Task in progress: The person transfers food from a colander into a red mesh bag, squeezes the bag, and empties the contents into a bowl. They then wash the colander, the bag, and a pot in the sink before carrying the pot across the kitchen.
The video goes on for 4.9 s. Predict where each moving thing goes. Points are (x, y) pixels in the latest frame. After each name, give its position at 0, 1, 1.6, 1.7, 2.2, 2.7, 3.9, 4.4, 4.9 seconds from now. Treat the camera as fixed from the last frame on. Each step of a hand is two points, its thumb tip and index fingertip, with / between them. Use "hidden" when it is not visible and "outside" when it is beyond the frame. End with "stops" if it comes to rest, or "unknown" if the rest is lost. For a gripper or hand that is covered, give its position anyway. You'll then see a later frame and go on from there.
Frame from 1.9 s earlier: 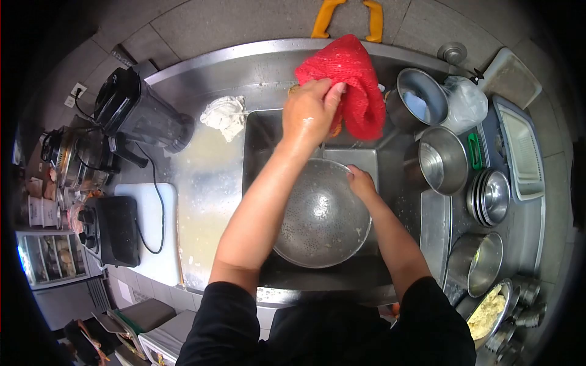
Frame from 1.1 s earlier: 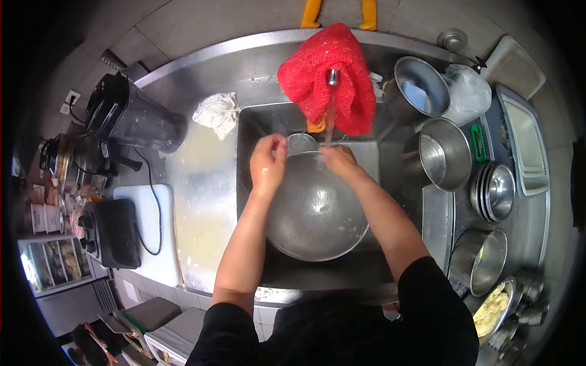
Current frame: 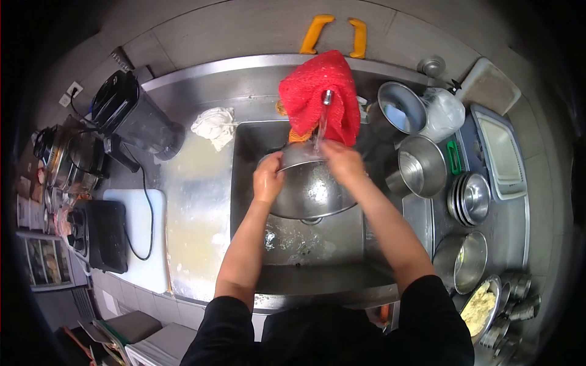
large steel bowl: (309, 181) (291, 199) (295, 216) (294, 220) (293, 216) (293, 219) (295, 211) (299, 197) (296, 192)
left hand: (280, 168)/(277, 165) (257, 202)/(252, 206) (263, 211)/(257, 222) (263, 215)/(257, 226) (263, 229)/(255, 246) (256, 172)/(247, 167) (255, 192)/(253, 181) (250, 188)/(248, 172) (254, 197)/(252, 198)
right hand: (329, 154)/(321, 142) (333, 158)/(333, 149) (313, 161)/(323, 150) (311, 157)/(316, 149) (323, 168)/(325, 166) (280, 139)/(281, 131) (309, 147)/(312, 140) (317, 151)/(315, 147) (335, 194)/(345, 197)

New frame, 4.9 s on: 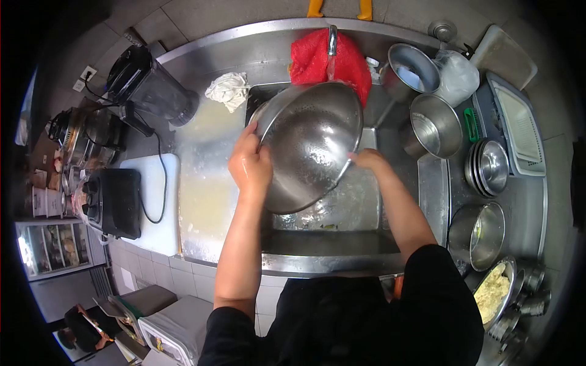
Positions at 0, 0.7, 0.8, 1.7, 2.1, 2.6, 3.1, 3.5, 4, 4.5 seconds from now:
large steel bowl: (307, 146) (302, 167) (302, 159) (305, 157) (312, 164) (332, 169) (338, 169) (319, 162) (334, 161) (324, 164)
left hand: (260, 144)/(258, 145) (245, 146)/(243, 132) (244, 132)/(244, 121) (259, 167)/(258, 166) (245, 170)/(236, 171) (287, 125)/(286, 121) (351, 108)/(339, 101) (301, 114)/(303, 104) (307, 118)/(313, 104) (286, 131)/(290, 116)
right hand: (349, 154)/(359, 159) (312, 91)/(321, 97) (313, 87)/(326, 87) (342, 133)/(345, 134) (323, 98)/(329, 91) (359, 120)/(361, 117) (371, 120)/(375, 121) (319, 112)/(323, 107) (369, 132)/(372, 119) (322, 116)/(314, 115)

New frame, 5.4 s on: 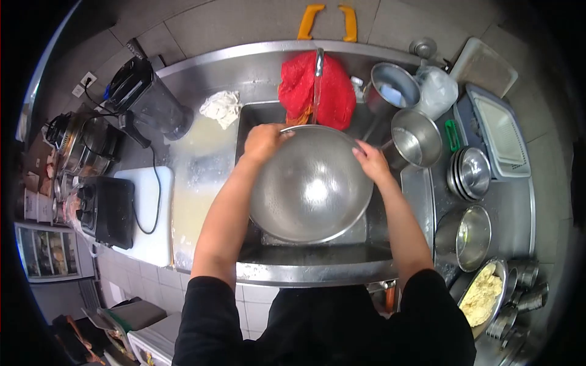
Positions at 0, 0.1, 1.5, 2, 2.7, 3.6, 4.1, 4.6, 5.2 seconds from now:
large steel bowl: (311, 184) (320, 185) (315, 189) (308, 166) (293, 186) (301, 192) (297, 191) (300, 189) (297, 193)
left hand: (293, 132)/(289, 125) (312, 127)/(301, 121) (289, 143)/(288, 136) (287, 141)/(290, 123) (249, 188)/(254, 164) (244, 207)/(243, 187) (240, 208)/(241, 185) (248, 208)/(251, 183) (239, 204)/(244, 180)
right hand: (354, 148)/(355, 137) (366, 153)/(368, 148) (348, 132)/(345, 128) (313, 126)/(303, 117) (340, 82)/(335, 82) (336, 89)/(328, 93) (343, 86)/(346, 86) (351, 60)/(342, 67) (373, 143)/(368, 137)

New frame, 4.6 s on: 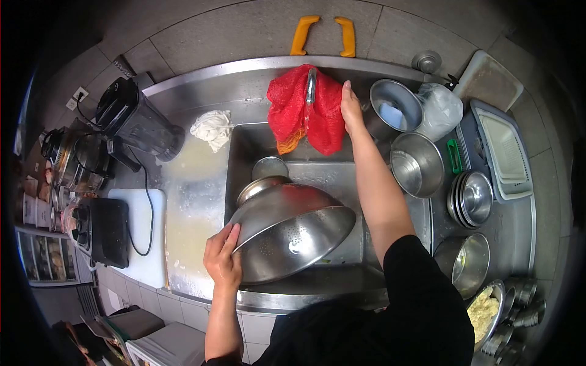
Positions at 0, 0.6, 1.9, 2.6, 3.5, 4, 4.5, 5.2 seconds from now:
large steel bowl: (289, 231) (286, 236) (531, 144) (524, 145) stops
left hand: (237, 246)/(238, 223) (227, 245)/(229, 224) (208, 313)/(208, 307) (242, 233)/(228, 206) (192, 156)/(183, 145) (208, 239)/(199, 214) (270, 272)/(266, 244) (299, 254)/(294, 233)
right hand: (349, 79)/(339, 85) (370, 176)/(364, 166) (525, 180)/(523, 174) (417, 219)/(411, 210) (306, 275)/(310, 275) (304, 274)/(310, 275) (305, 277)/(309, 277) (339, 274)/(333, 269)

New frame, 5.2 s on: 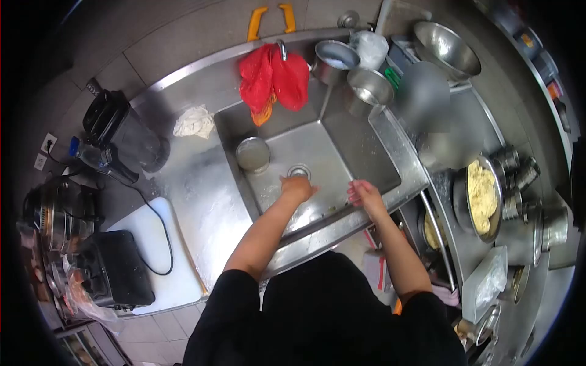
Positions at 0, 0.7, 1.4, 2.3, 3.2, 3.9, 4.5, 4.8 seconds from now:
red mesh bag: (274, 79) (279, 78) (283, 14) (485, 205) (425, 202) (417, 196) hidden hidden
left hand: (315, 189)/(302, 176) (304, 83)/(292, 86) (261, 128)/(271, 148) (390, 207)/(387, 182) (382, 249)/(383, 243) (430, 205)/(427, 199) (395, 246)/(394, 238) (318, 91)/(308, 79)
right hand: (357, 180)/(350, 182) (344, 137)/(340, 131) outside (536, 178)/(534, 160) (447, 203)/(443, 194) (443, 219)/(435, 211) (415, 164)/(406, 163) (414, 183)/(408, 182)

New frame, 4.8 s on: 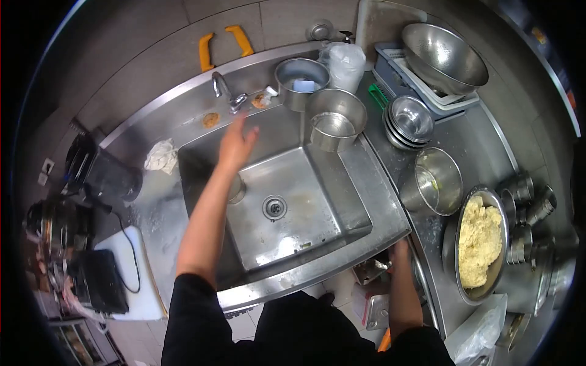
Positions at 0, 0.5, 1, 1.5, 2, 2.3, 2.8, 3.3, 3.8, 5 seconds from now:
steel pot with food scraps: (432, 182) (432, 182) (417, 185) (256, 157) (227, 148) (263, 145) (255, 163) (251, 172) (249, 164) (248, 170)
left hand: (256, 129)/(246, 114) (268, 133)/(262, 115) (252, 134)/(250, 139) (224, 142)/(224, 143) (204, 161)/(200, 152) (238, 123)/(237, 123) (236, 177)/(253, 193) (218, 205)/(219, 202) (201, 232)/(202, 230) (207, 172)/(201, 170)
right hand: (396, 225)/(390, 223) (430, 212)/(440, 200) (431, 209)/(433, 213) (244, 163)/(252, 159) (229, 122)/(236, 131) (259, 124)/(263, 135) (254, 137)/(258, 144) (249, 181)/(256, 176) (237, 167)/(244, 162) (232, 162)/(242, 154)

